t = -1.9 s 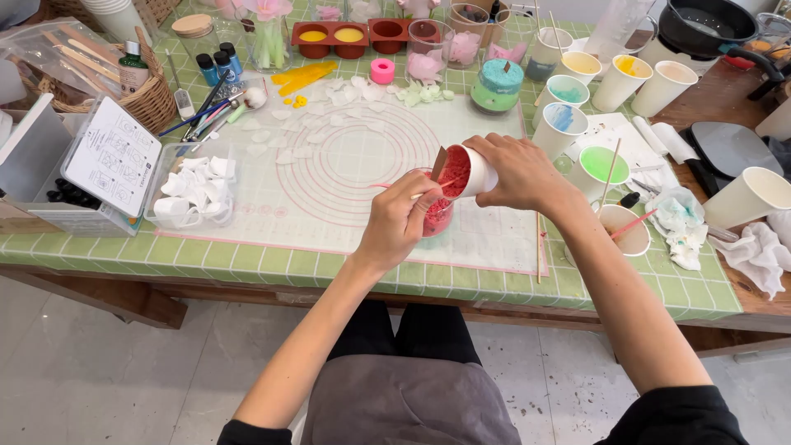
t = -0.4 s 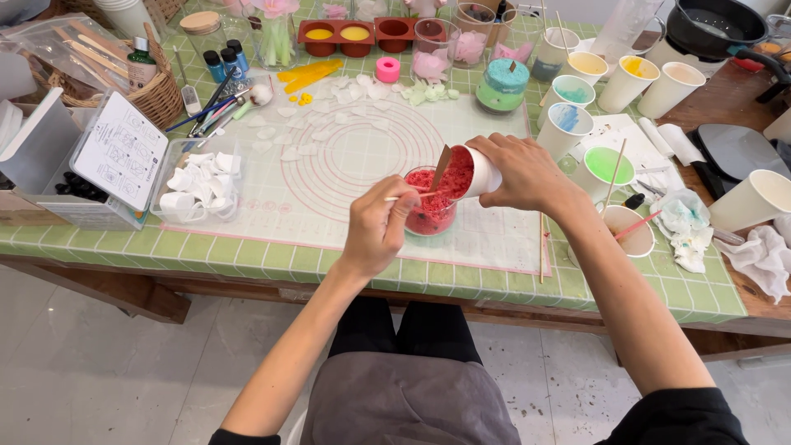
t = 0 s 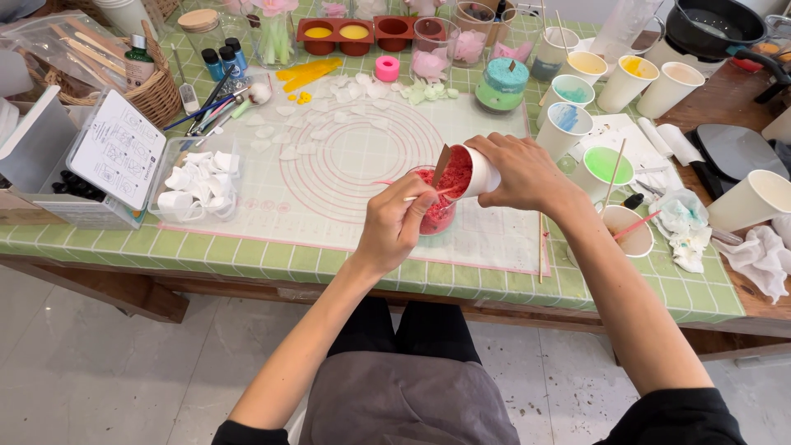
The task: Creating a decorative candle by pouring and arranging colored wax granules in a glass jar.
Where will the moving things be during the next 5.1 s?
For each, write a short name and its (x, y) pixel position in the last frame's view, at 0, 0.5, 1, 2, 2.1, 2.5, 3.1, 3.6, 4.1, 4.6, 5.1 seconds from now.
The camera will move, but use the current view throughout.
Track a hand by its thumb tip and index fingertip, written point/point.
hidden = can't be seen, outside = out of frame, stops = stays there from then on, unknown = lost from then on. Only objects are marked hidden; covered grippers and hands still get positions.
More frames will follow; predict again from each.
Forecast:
paper cup of red wax granules: (468, 172) (471, 172) (471, 172) (495, 176) (494, 176) (493, 173) (458, 138) (445, 145) (447, 152) stops
red-stained wooden stirring stick: (438, 193) (427, 191) (426, 192) (401, 187) (397, 185) (391, 183) (362, 136) (385, 145) (389, 154) (393, 145) (383, 155)
left hand: (435, 193)/(434, 199) (418, 188)/(421, 201) (416, 191)/(417, 203) (392, 179)/(397, 196) (384, 176)/(390, 198) (376, 168)/(384, 191) (308, 120)/(330, 142) (359, 130)/(371, 153) (369, 143)/(377, 165) (370, 140)/(383, 158) (364, 143)/(375, 166)
right hand: (482, 202)/(468, 148) (484, 205)/(472, 149) (483, 205)/(470, 148) (501, 211)/(495, 155) (500, 211)/(493, 156) (499, 209)/(491, 151) (473, 165)/(446, 120) (463, 163)/(430, 126) (468, 162)/(432, 130) stops

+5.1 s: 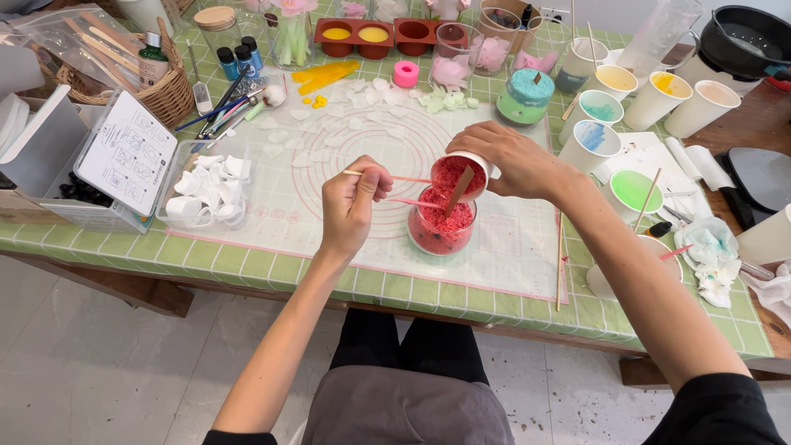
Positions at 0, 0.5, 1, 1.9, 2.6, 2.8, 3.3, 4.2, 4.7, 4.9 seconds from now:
paper cup of red wax granules: (461, 174) (460, 173) (464, 169) (470, 168) (513, 171) (540, 208) (536, 233) (565, 246) (553, 248) (549, 252)
red-stained wooden stirring stick: (398, 178) (410, 179) (408, 183) (399, 183) (389, 186) (378, 176) (428, 175) (502, 226) (516, 243) (539, 248)
left hand: (378, 165)/(388, 188) (400, 175)/(405, 189) (388, 177)/(394, 193) (377, 173)/(388, 192) (367, 170)/(377, 193) (337, 164)/(355, 185) (379, 171)/(405, 191) (490, 236)/(497, 247) (514, 243)/(513, 255) (558, 247)/(544, 244)
right hand: (483, 187)/(448, 153) (479, 189)/(446, 153) (479, 190)/(452, 147) (485, 189)/(457, 149) (502, 202)/(515, 147) (517, 225)/(545, 190) (509, 253)/(549, 210) (521, 239)/(584, 231) (519, 249)/(575, 232) (514, 257)/(564, 234)

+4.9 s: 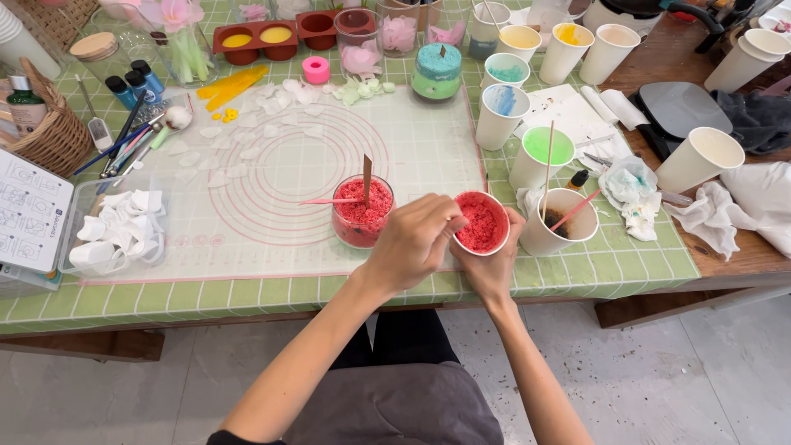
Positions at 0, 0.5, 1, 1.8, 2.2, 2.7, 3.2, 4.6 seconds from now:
red-stained wooden stirring stick: (465, 224) (485, 213) (504, 204) (487, 199) (470, 179) (460, 196) (478, 158) (478, 158)
left hand: (464, 221)/(453, 221) (492, 223)/(506, 218) (503, 214)/(496, 216) (488, 199)/(484, 203) (484, 180)/(476, 187) (467, 180)/(456, 184) (329, 175)/(326, 159) (308, 166)/(314, 173)
right hand: (448, 236)/(491, 205) (458, 234)/(489, 207) (453, 236)/(482, 207) (442, 241)/(479, 198) (444, 242)/(474, 200) (444, 242)/(475, 198) (451, 232)/(508, 188) (431, 268)/(459, 246)

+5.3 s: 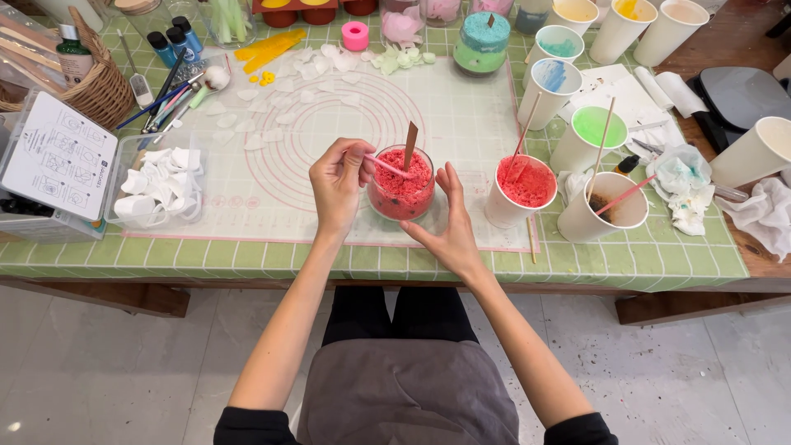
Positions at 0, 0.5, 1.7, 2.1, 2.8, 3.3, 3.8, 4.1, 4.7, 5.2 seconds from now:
small pink plastic spatula: (386, 164) (380, 173) (389, 169) (404, 172) (392, 176) (394, 172) (413, 181) (383, 165) (374, 169) (366, 144)
left hand: (359, 144)/(372, 151) (350, 140)/(366, 156) (365, 152)/(377, 161) (393, 162)/(396, 162) (371, 150)/(382, 162) (371, 151)/(383, 160) (413, 177)/(414, 173) (370, 138)/(377, 149) (353, 129)/(366, 148) (347, 110)/(357, 124)
right hand: (402, 226)/(452, 161) (401, 230)/(450, 162) (404, 230)/(451, 162) (405, 229)/(452, 162) (405, 228)/(451, 162) (403, 229)/(452, 162) (405, 231)/(450, 163) (403, 230)/(450, 163) (389, 230)/(444, 163) (388, 217)/(439, 159)

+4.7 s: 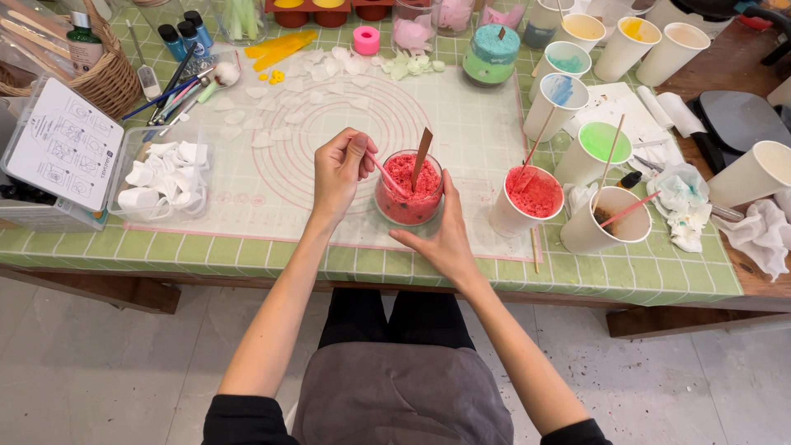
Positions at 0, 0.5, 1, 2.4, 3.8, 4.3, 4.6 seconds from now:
small pink plastic spatula: (384, 172) (380, 147) (389, 151) (392, 161) (395, 171) (389, 173) (388, 167)
left hand: (362, 132)/(373, 151) (359, 112)/(367, 127) (382, 122)/(383, 130) (383, 128)/(386, 142) (371, 135)/(383, 151) (362, 136)/(375, 155) (357, 132)/(370, 148)
right hand: (392, 233)/(450, 169) (391, 220)/(444, 166) (400, 223)/(437, 158) stops

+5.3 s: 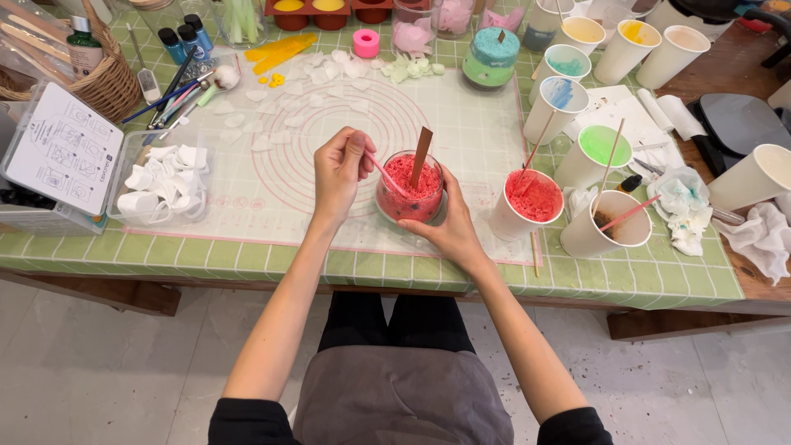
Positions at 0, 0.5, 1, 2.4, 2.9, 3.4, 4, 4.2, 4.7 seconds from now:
small pink plastic spatula: (386, 174) (385, 168) (375, 162) (370, 153) (366, 149) (363, 145) (363, 140) (370, 143) (362, 152)
glass candle jar with red wax and wooden wick: (409, 189) (407, 191) (408, 194) (414, 181) (406, 169) (411, 158) (416, 159) (415, 154) (393, 183)
left hand: (358, 130)/(371, 151) (355, 126)/(368, 146) (332, 120)/(353, 138) (328, 124)/(348, 136) (322, 122)/(341, 133) (318, 119)/(337, 130) (321, 119)/(338, 127) (327, 123)/(342, 131) (323, 132)/(338, 140)
right hand: (398, 225)/(437, 161) (396, 225)/(435, 162) (406, 240)/(456, 189) (386, 207)/(448, 163) (404, 205)/(429, 138) (382, 188)/(450, 148) (390, 185)/(462, 147) (386, 173)/(446, 145) (391, 213)/(402, 156)

